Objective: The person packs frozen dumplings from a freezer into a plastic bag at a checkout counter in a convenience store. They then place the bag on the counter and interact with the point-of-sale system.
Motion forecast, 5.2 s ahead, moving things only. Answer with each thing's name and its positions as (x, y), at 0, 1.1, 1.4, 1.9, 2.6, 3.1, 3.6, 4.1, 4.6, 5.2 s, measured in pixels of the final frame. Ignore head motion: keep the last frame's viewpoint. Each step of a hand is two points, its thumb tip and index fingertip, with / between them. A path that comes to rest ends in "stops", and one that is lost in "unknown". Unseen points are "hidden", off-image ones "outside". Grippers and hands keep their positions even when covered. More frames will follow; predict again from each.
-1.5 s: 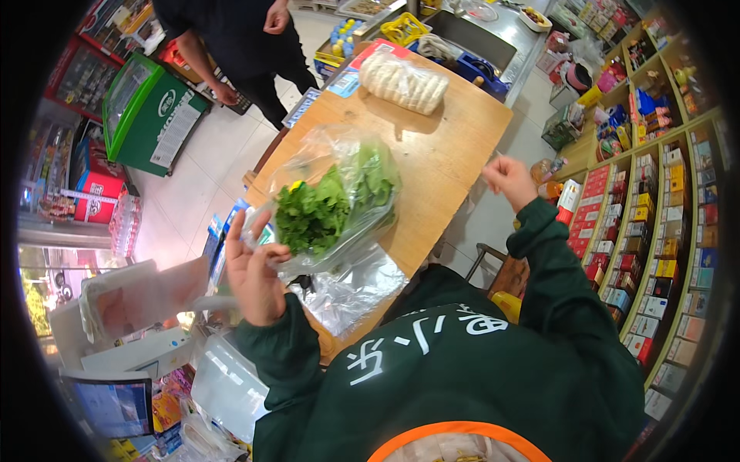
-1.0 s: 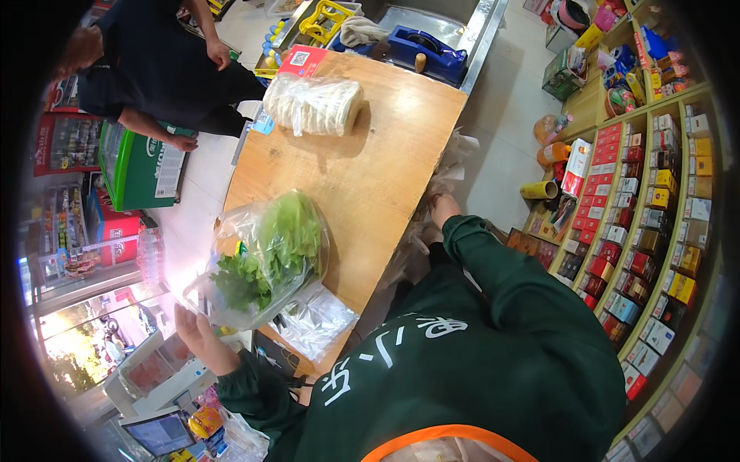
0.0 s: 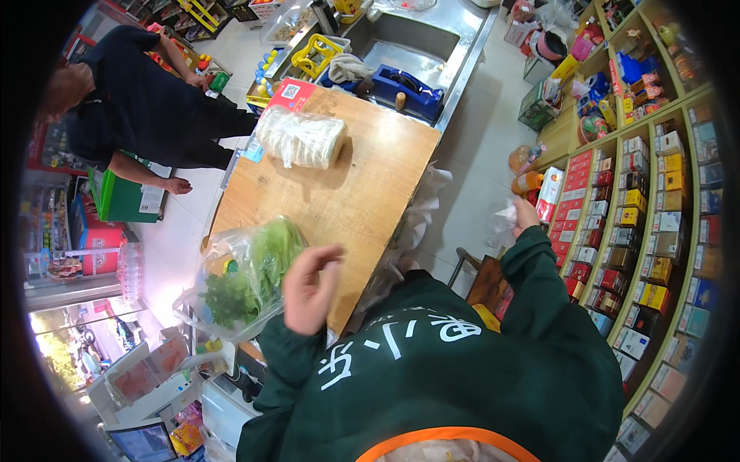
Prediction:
large clear bag of white flatbreads: (301, 137) (301, 137) (295, 144) (349, 167) (361, 165) (358, 164) (357, 154) (351, 159) (343, 152) (345, 163)
thin clear plastic bag: (504, 224) (347, 209) (318, 206) (353, 217) stops
left hand: (335, 266)/(338, 246) (321, 251)/(320, 236) (294, 251)/(284, 240) (337, 164)/(330, 153) (350, 162)/(347, 159) (352, 162)/(349, 163) (344, 166)/(339, 160) (328, 177)/(324, 172) (368, 169)/(349, 158) (311, 193)/(312, 180)
right hand: (516, 198)/(511, 201) (354, 126)/(344, 122) (303, 142)/(304, 137) (357, 143)/(351, 147) (354, 139)/(355, 142) (355, 144)/(341, 132) (362, 131)/(349, 120) (367, 131)/(366, 127) (374, 104)/(364, 111) (375, 120)/(379, 126)

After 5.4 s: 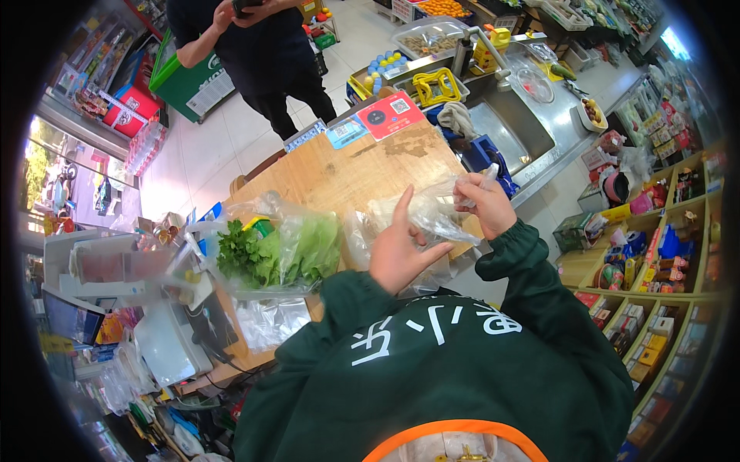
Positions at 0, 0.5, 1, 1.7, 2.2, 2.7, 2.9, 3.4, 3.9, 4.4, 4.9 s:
large clear bag of white flatbreads: (423, 210) (423, 207) (418, 205) (395, 219) (413, 192) (410, 199) (404, 195) stops
thin clear plastic bag: (425, 275) (425, 275) (425, 275) (425, 275) (425, 275) (425, 275) (425, 275) (437, 271) (468, 275) (401, 264) (442, 231)
left hand: (436, 240)/(419, 213) (378, 198)/(389, 195) (392, 232)/(394, 221) (366, 230)/(372, 231) (354, 195)/(366, 177) (354, 229)/(356, 215) (375, 270)/(362, 246) (382, 269)/(396, 265) (402, 283)/(426, 295) (314, 243)/(350, 208) (391, 269)/(401, 236)
right hand: (460, 182)/(454, 189) (459, 210)/(463, 204) (451, 210)/(454, 196) (445, 201)/(459, 205) (465, 140)/(468, 148) (490, 185)/(488, 178) (455, 264)/(453, 243) (494, 254)/(487, 255) (540, 221)/(524, 212) (530, 295)/(508, 298) (540, 254)/(499, 207)

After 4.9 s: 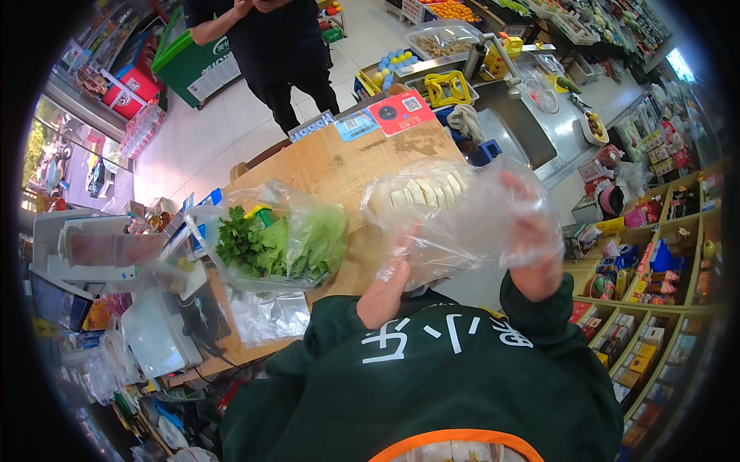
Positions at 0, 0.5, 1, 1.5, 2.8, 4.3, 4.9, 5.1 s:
large clear bag of white flatbreads: (416, 194) (416, 194) (416, 194) (425, 193) (425, 201) (404, 229) (421, 231) (421, 231)
thin clear plastic bag: (474, 226) (413, 221) (443, 229) (431, 237) (404, 229) (463, 250) (471, 181) (448, 157)
small stack of white flatbreads: hidden hidden hidden hidden hidden (452, 215) (468, 98) (441, 109)
left hand: (404, 265)/(414, 232) (412, 278)/(404, 232) (396, 217)/(370, 195) (373, 204)/(379, 208) (361, 227)/(370, 220) (364, 229)/(366, 224) (440, 255)/(419, 200) (448, 238)/(385, 146)
right hand: (559, 255)/(521, 208) (428, 228)/(426, 208) (446, 228)/(448, 216) (421, 237)/(419, 221) (373, 225)/(393, 209) (448, 216)/(469, 167) (497, 120)/(469, 104) (475, 115)/(449, 104)

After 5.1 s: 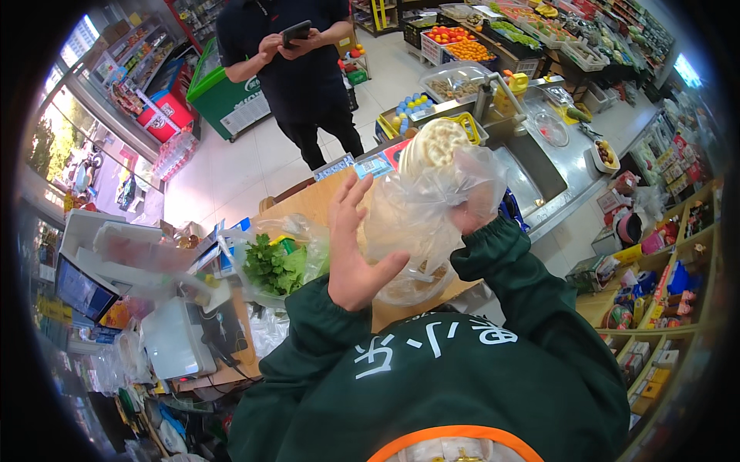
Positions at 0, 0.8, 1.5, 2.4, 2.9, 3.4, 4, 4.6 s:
large clear bag of white flatbreads: (414, 263) (414, 263) (414, 263) (414, 263) (414, 263) (414, 263) (414, 263) (435, 257)
thin clear plastic bag: (439, 194) (427, 200) (410, 166) (400, 199) (407, 204) stops
small stack of white flatbreads: (436, 152) (446, 197) (413, 170) (399, 210) (408, 212) (403, 210) stops
left hand: (428, 260)/(378, 186) (361, 199)/(367, 201) (365, 136)/(368, 148) (399, 172)/(373, 123) (382, 189)/(388, 192) (357, 175)/(383, 172) (381, 204)/(367, 185) (396, 305)/(396, 305)
right hand: (464, 156)/(443, 147) (468, 199)/(455, 163) (439, 185)/(434, 148) (411, 165)/(387, 159) (429, 157)/(434, 154) (425, 145)/(417, 141) (433, 162)/(428, 158) (471, 212)/(469, 219)

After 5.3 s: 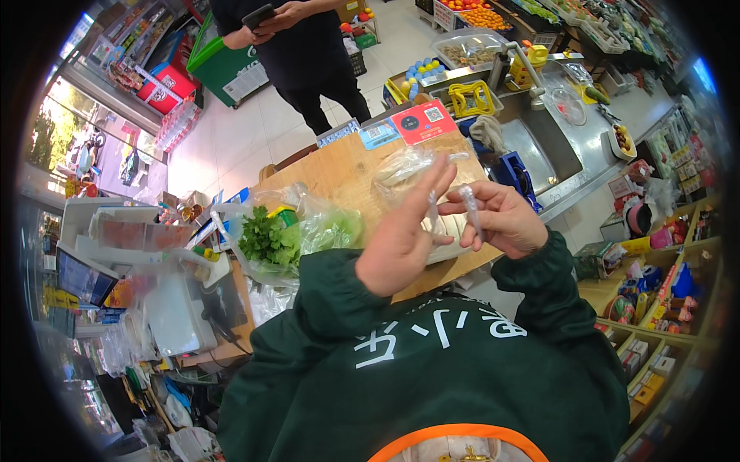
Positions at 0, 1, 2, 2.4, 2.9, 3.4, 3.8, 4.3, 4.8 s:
large clear bag of white flatbreads: (445, 237) (440, 235) (429, 250) (426, 237) (409, 253) (445, 236) (444, 240) (455, 232) (447, 242)
left hand: (434, 234)/(440, 158) (430, 265)/(424, 270) (436, 256)/(434, 234) (280, 255)/(276, 245) (212, 307)/(212, 298) (107, 308)/(98, 307) (87, 284)/(76, 287) (83, 276)/(72, 278) (105, 289)/(93, 284)
right hand: (475, 214)/(453, 196) (471, 191)/(471, 178) (473, 239)/(464, 205) (461, 225)/(459, 226) (455, 214)/(457, 222) (472, 202)/(468, 200) (472, 204)/(474, 207) (485, 205)/(487, 204) (474, 220)/(479, 221)

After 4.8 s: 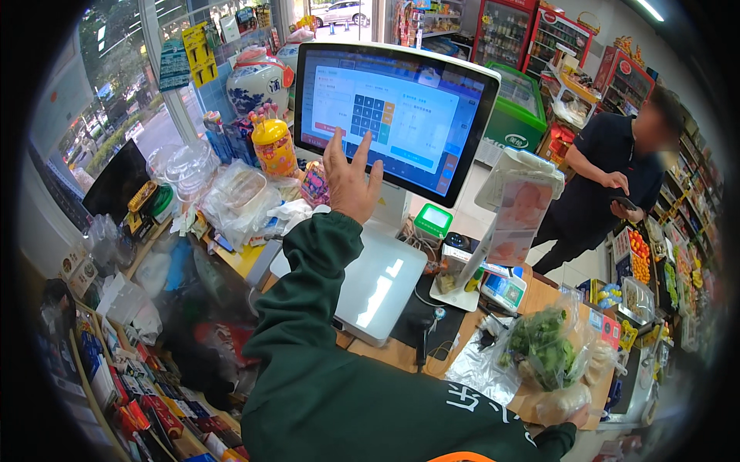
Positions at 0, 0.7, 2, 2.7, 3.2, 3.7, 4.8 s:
clear bag of leafy greens: (548, 343) (548, 343) (548, 343) (547, 345) (538, 350) (550, 360) (565, 369)
large clear bag of white flatbreads: (563, 405) (563, 406) (564, 405) (578, 404) (574, 401) (572, 402) (582, 408)
left hand: (378, 164)/(368, 135) (384, 170)/(379, 142) (510, 374)/(519, 368) (554, 311)/(561, 280) (572, 339)/(565, 332) (589, 343)/(587, 340) (606, 341)/(605, 334)
right hand: (590, 402)/(583, 405) (590, 403)/(584, 404) (592, 410)/(601, 399) (601, 410)/(605, 401) (592, 391)/(596, 393) (593, 401)/(591, 404) (618, 410)/(620, 406)

